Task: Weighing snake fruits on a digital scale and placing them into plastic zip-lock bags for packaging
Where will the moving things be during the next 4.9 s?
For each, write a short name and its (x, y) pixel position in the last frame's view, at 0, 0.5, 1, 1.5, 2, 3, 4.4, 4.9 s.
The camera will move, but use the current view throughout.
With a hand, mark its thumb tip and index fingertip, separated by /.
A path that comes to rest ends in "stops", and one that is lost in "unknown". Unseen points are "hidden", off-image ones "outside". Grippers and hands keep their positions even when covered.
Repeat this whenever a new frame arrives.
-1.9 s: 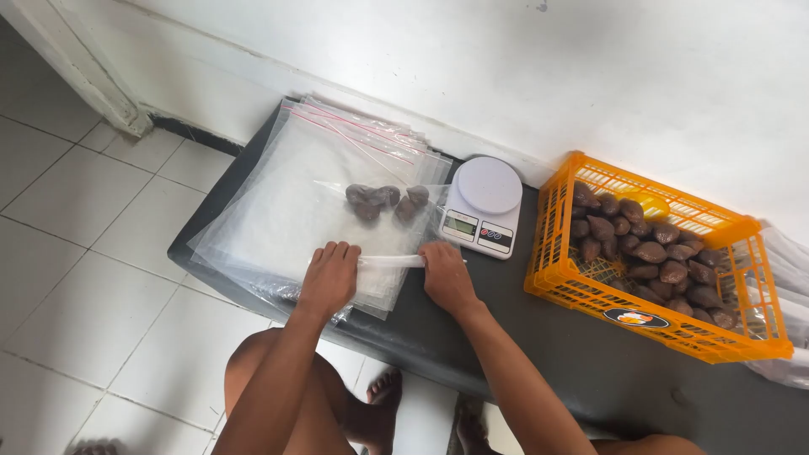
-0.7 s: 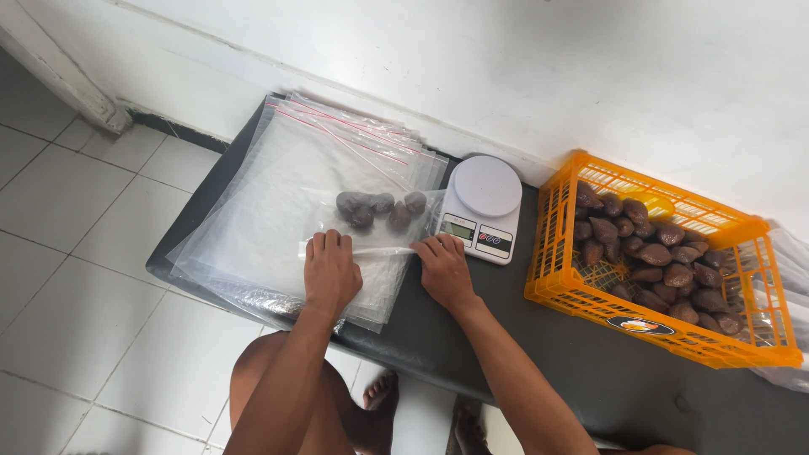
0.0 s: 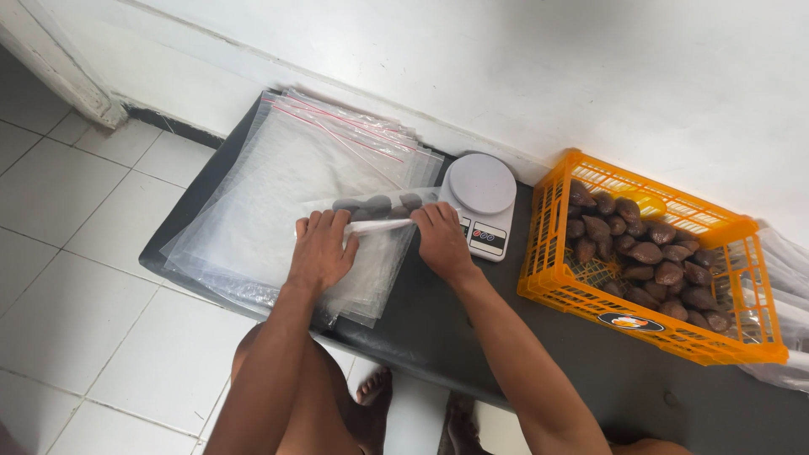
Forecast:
clear zip-lock bag filled with snake fruits: (375, 212) (424, 237) (535, 326) (680, 385) (729, 435) (797, 392) stops
left hand: (354, 234)/(347, 227) (377, 223)/(372, 219) (511, 307)/(509, 294) (693, 382)/(685, 370) (741, 422)/(742, 416) (735, 437)/(752, 432) (393, 277)/(369, 240) (375, 253)/(371, 247)
right hand: (421, 220)/(415, 219) (485, 226)/(470, 225) (605, 328)/(596, 331) (741, 417)/(752, 389) (793, 448)/(771, 437) outside (651, 334)/(711, 314) (565, 295)/(576, 283)

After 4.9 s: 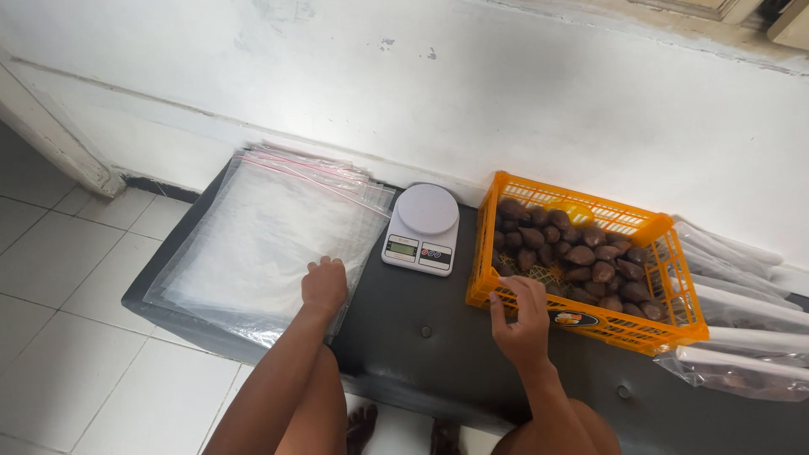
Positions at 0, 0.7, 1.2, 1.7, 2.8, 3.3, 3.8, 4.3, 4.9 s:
empty clear zip-lock bag: (272, 250) (279, 248) (296, 249) (284, 248) (271, 240) stops
brown snake fruit: hidden hidden hidden hidden hidden (497, 263) (523, 229) (437, 186) (426, 189)
left hand: (338, 279)/(334, 275) (325, 258)/(320, 254) (333, 267)/(343, 260) (369, 258)/(348, 251) (362, 288)/(343, 268) (358, 285)/(337, 258) stops
right hand: (492, 292)/(498, 279) (494, 295)/(492, 292) (491, 300)/(489, 302) (498, 301)/(498, 299) (565, 282)/(563, 279) (489, 271)/(493, 254) (526, 216)/(526, 218) (436, 177)/(435, 172) (424, 199)/(427, 177)

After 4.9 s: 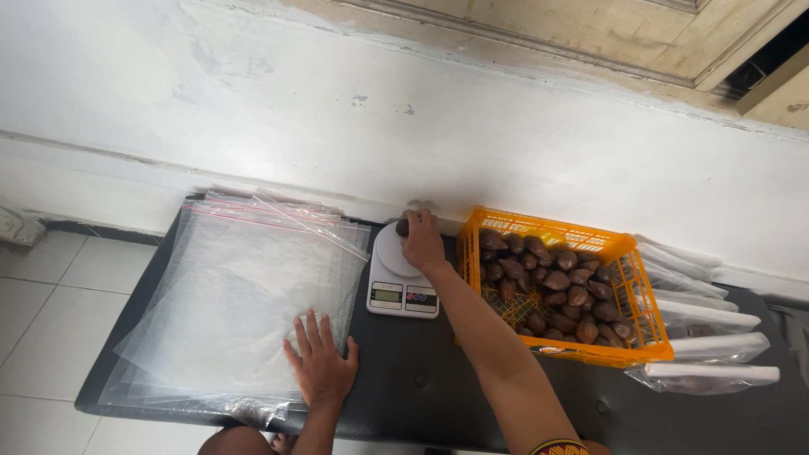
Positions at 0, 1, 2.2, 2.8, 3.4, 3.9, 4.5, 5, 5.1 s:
brown snake fruit: hidden (490, 303) (377, 233) (391, 237) stops
brown snake fruit: hidden hidden hidden hidden hidden hidden (512, 292) (439, 262) (409, 266)
left hand: (349, 340)/(324, 315) (349, 342)/(324, 319) (377, 231)/(369, 220) (390, 231)/(382, 226) (475, 254)/(474, 241) (495, 296)/(503, 291) (521, 306)/(507, 283) (447, 273)/(431, 261) (414, 270)/(401, 263)
right hand: (404, 238)/(405, 215) (487, 313)/(492, 302) (513, 290)/(521, 285) (518, 284)/(522, 285) (499, 286)/(498, 279) (487, 319)/(496, 330) (523, 275)/(503, 277) stops

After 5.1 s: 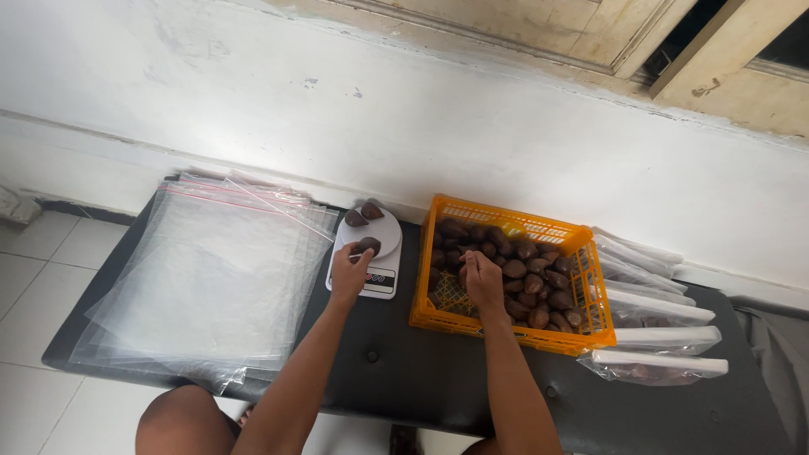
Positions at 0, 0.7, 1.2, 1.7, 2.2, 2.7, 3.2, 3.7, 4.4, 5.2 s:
brown snake fruit: (368, 245) (354, 236) stops
brown snake fruit: hidden hidden hidden hidden (455, 261) (404, 236) (387, 234) (384, 222) stops
left hand: (371, 249)/(361, 243) (349, 238)/(338, 235) (458, 288)/(459, 280) (451, 295)/(454, 283) (459, 272)/(453, 257) (406, 236)/(396, 237) (387, 229)/(381, 245) (392, 232)/(383, 234) (452, 264)/(460, 262) (453, 269)/(459, 272)
right hand: (474, 251)/(461, 260) (463, 256)/(455, 262) (438, 295)/(437, 271) (443, 290)/(447, 283) (470, 259)/(458, 245) (462, 258)/(457, 249) (459, 257)/(456, 252) (456, 258)/(454, 254) (451, 286)/(462, 296) (463, 301)/(480, 293)

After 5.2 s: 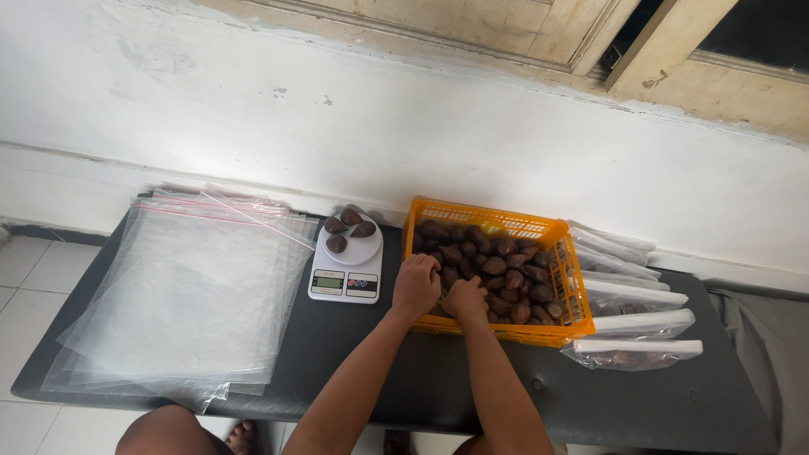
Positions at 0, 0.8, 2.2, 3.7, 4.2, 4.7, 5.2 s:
brown snake fruit: hidden (445, 262) (359, 252) stops
left hand: (432, 271)/(438, 273) (451, 274)/(442, 258) (373, 263)/(346, 262) (426, 274)/(417, 287) (415, 289)/(413, 269) stops
right hand: (445, 302)/(462, 293) (454, 259)/(448, 244) (451, 252)/(448, 247) (436, 288)/(449, 274) (440, 287)/(455, 275) (444, 287)/(452, 280) (440, 284)/(439, 274)

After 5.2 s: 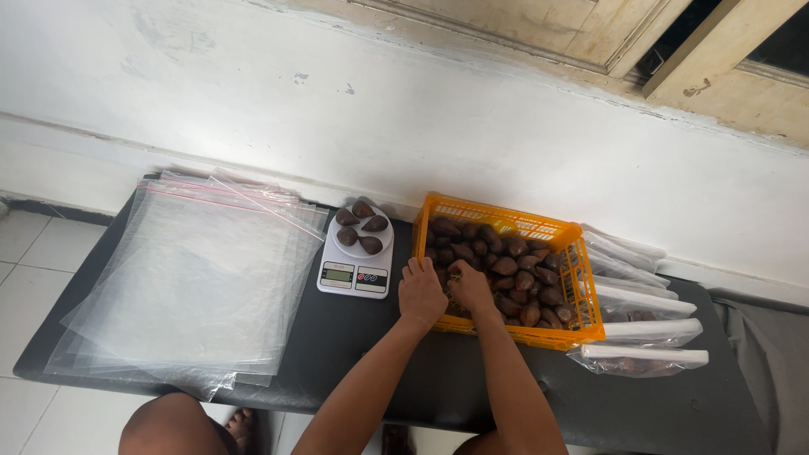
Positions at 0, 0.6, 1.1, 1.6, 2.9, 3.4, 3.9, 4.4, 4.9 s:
brown snake fruit: hidden hidden (438, 286) (438, 285) (466, 256) (467, 249) (470, 253) (465, 254) (461, 257)
left hand: (428, 288)/(428, 267) (426, 288)/(429, 268) (394, 285)/(398, 279) (247, 365)/(239, 346) (280, 312)/(275, 298) (291, 290)/(288, 281) (287, 278)/(289, 277) (262, 257)/(267, 253) (238, 259)/(251, 255)
right hand: (452, 284)/(451, 274) (436, 294)/(437, 282) (436, 298)/(442, 285) (431, 300)/(442, 292) (463, 261)/(471, 252) (465, 256)/(476, 247) (467, 257)/(478, 246) (464, 260)/(474, 248) (457, 265)/(469, 254)

